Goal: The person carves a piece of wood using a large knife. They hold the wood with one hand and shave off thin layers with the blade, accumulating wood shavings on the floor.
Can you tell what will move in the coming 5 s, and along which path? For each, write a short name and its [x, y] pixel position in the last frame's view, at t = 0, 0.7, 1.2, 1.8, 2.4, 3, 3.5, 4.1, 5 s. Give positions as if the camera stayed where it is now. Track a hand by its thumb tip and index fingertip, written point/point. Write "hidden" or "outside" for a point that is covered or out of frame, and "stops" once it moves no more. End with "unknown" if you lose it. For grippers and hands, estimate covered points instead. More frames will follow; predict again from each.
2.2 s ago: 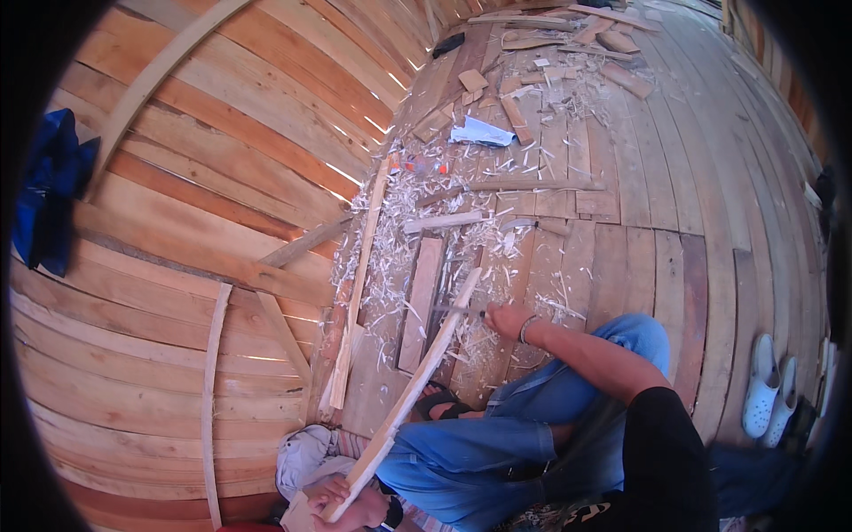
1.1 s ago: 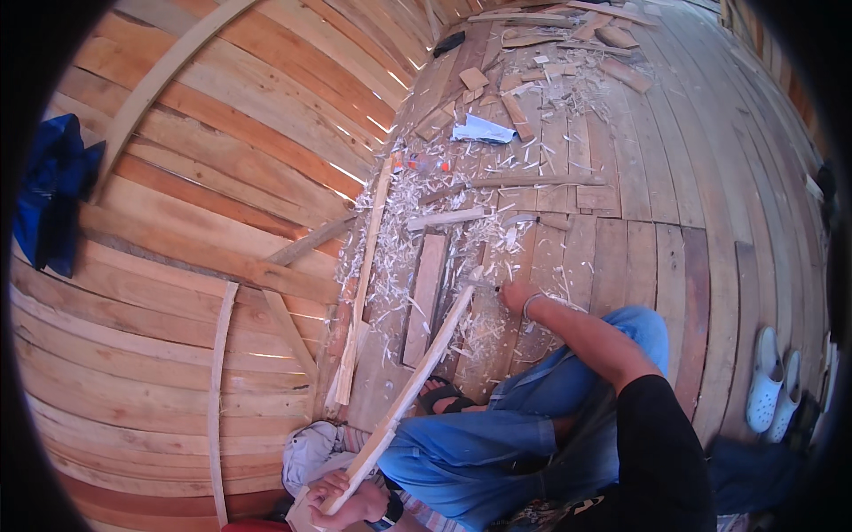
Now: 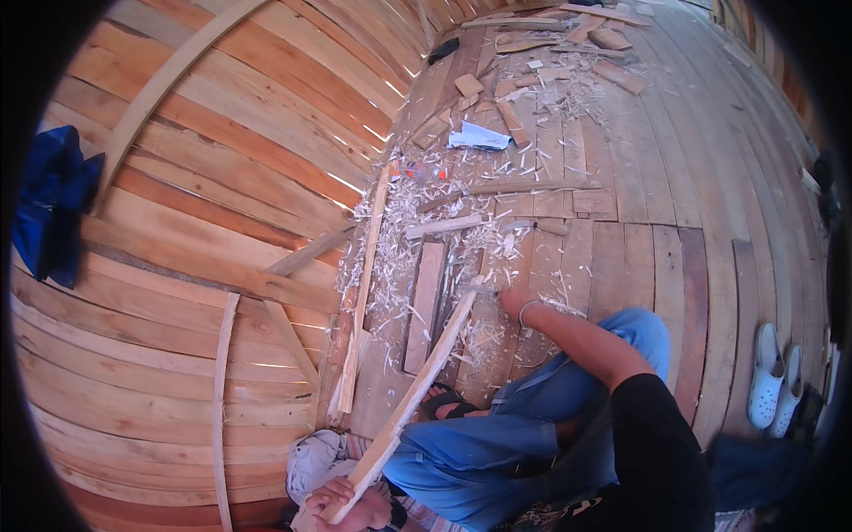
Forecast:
long carved wooden slat: [409, 404] [405, 409] [402, 412] [410, 410] [404, 403] [412, 410] [411, 418] [383, 396] [347, 349]
large knife: [486, 293] [472, 300] [481, 297] [479, 296] [476, 304] [473, 320] [478, 318] [455, 340] [482, 296]
left hand: [312, 519]/[330, 505] [311, 526]/[325, 509] [306, 519]/[325, 511] [308, 519]/[325, 506] [301, 513]/[323, 505] [320, 515]/[337, 509] [314, 519]/[340, 504] [277, 485]/[291, 468] [224, 401]/[239, 398]
right hand: [504, 304]/[508, 302] [499, 306]/[501, 302] [493, 312]/[499, 309] [504, 304]/[505, 299] [495, 314]/[499, 311] [496, 332]/[504, 325] [493, 335]/[501, 330] [476, 357]/[486, 348] [493, 310]/[499, 321]

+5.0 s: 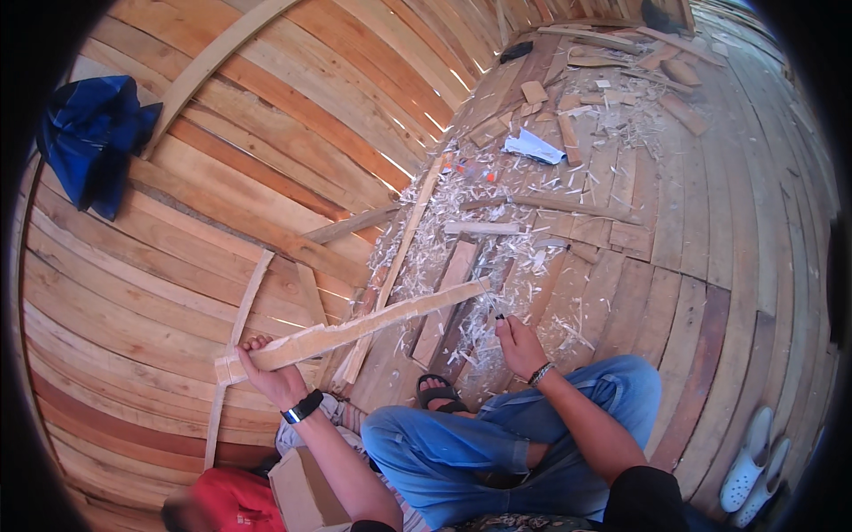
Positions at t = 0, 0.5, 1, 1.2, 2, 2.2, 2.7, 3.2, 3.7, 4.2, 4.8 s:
long carved wooden slat: [357, 327] [377, 374] [395, 387] [399, 387] [417, 392] stops
large knife: [494, 306] [473, 326] [441, 359] [439, 363] [443, 361] [462, 338] [460, 341] [446, 357] [441, 360] [451, 352] [466, 337]
left hand: [236, 349]/[250, 350] [269, 439]/[289, 440] [287, 465]/[315, 466] [293, 473]/[320, 471] [323, 493]/[349, 490] [321, 492]/[347, 489] [314, 487]/[340, 488] stops
right hand: [501, 322]/[505, 333] [483, 346]/[496, 349] [459, 371]/[474, 368] [455, 379]/[470, 376] [468, 362]/[486, 365] [474, 351]/[491, 357] [475, 355]/[491, 361] [463, 364]/[480, 369] [462, 362]/[480, 369] [471, 352]/[487, 361] [467, 362]/[484, 369]

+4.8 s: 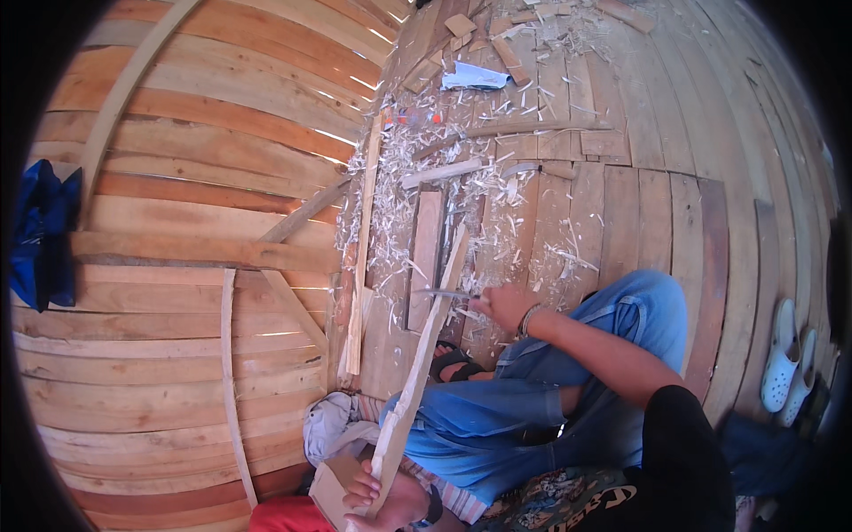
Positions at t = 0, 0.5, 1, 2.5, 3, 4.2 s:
long carved wooden slat: [418, 371] [419, 374] [417, 372] [405, 388] [370, 432] [359, 438]
large knife: [457, 294] [467, 286] [461, 283] [443, 327] [461, 324] [480, 303]
left hand: [344, 515]/[369, 506] [348, 516]/[372, 505] [352, 517]/[375, 506] [332, 524]/[358, 515] outside/[359, 517] [356, 529]/[370, 516]
right hand: [465, 321]/[486, 322] [471, 308]/[491, 310] [471, 307]/[491, 307] [465, 333]/[485, 328] [485, 331]/[498, 318] [494, 316]/[506, 305]

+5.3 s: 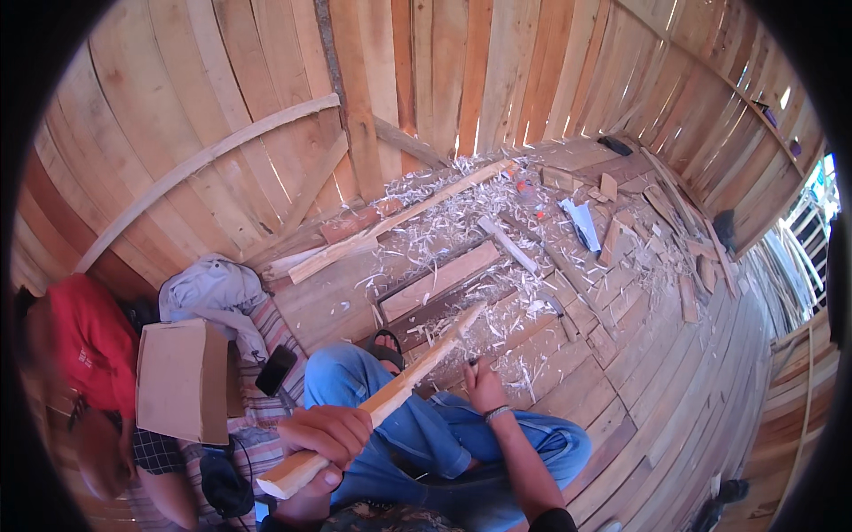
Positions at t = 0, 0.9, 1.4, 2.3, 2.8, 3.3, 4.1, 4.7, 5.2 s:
long carved wooden slat: [398, 388] [388, 389] [407, 392] [402, 384] [394, 383] [411, 368] [410, 346] [392, 343] [397, 351]
large knife: [467, 350] [466, 348] [478, 347] [468, 338] [449, 343] [441, 338] [451, 329] [446, 331] [447, 338]
left hand: [347, 476]/[356, 465] [357, 487]/[358, 474] [362, 503]/[360, 489] [337, 491]/[339, 472] [275, 450]/[284, 449] [261, 433]/[272, 435] [233, 379]/[252, 395] [211, 360]/[235, 382] [215, 378]/[242, 401]
right hand: [467, 366]/[477, 367] [480, 359]/[491, 361] [477, 358]/[487, 356] [468, 356]/[477, 356] [466, 366]/[475, 364] [463, 361]/[471, 360] [463, 356]/[468, 352] [454, 361]/[457, 356] [454, 364]/[461, 360]

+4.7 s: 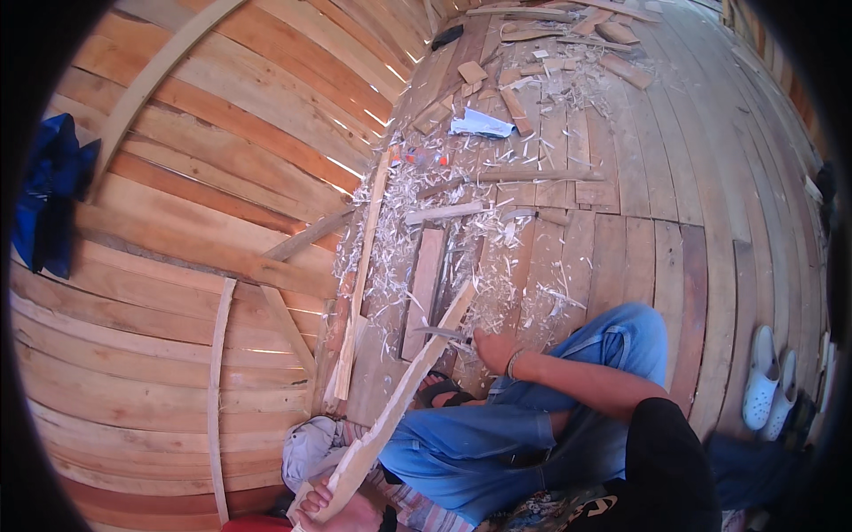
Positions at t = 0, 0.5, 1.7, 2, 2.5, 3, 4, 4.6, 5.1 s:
large knife: [454, 335] [457, 341] [447, 360] [447, 359] [444, 344] [451, 338] [448, 344] [466, 329] [462, 334]
left hand: [294, 512]/[317, 513] [299, 521]/[324, 522] [294, 518]/[320, 521] [309, 524]/[323, 517] [325, 529]/[334, 514] outside/[339, 519] outside/[331, 521] outside/[323, 522] outside/[329, 522]
right hand: [482, 350]/[483, 343] [482, 354]/[486, 344] [472, 366]/[479, 351] [472, 365]/[482, 349] [469, 351]/[481, 345] [474, 342]/[487, 337] [476, 345]/[489, 339] [479, 343]/[492, 336] [492, 326]/[504, 322]

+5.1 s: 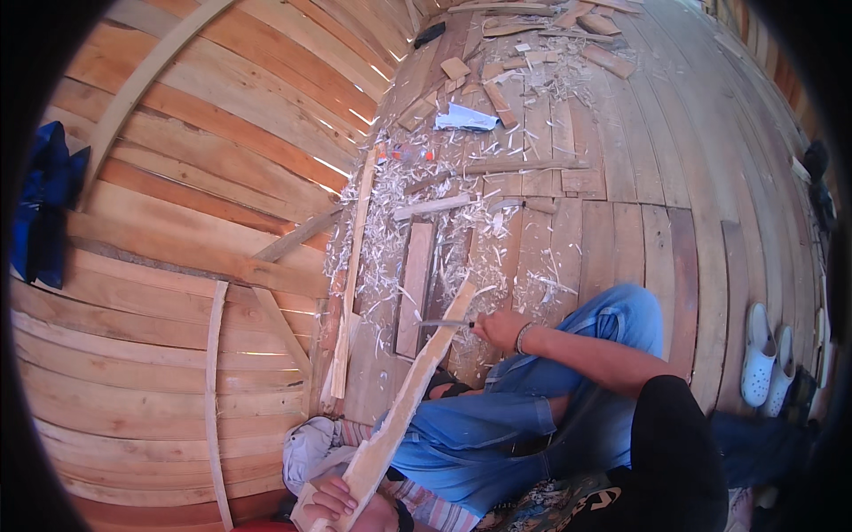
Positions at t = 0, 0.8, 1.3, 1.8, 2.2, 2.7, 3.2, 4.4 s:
large knife: [457, 323] [464, 311] [484, 291] [463, 311] [449, 324] [452, 312] [461, 304] [451, 310]
left hand: outside/[334, 517] [316, 523]/[324, 511] stops

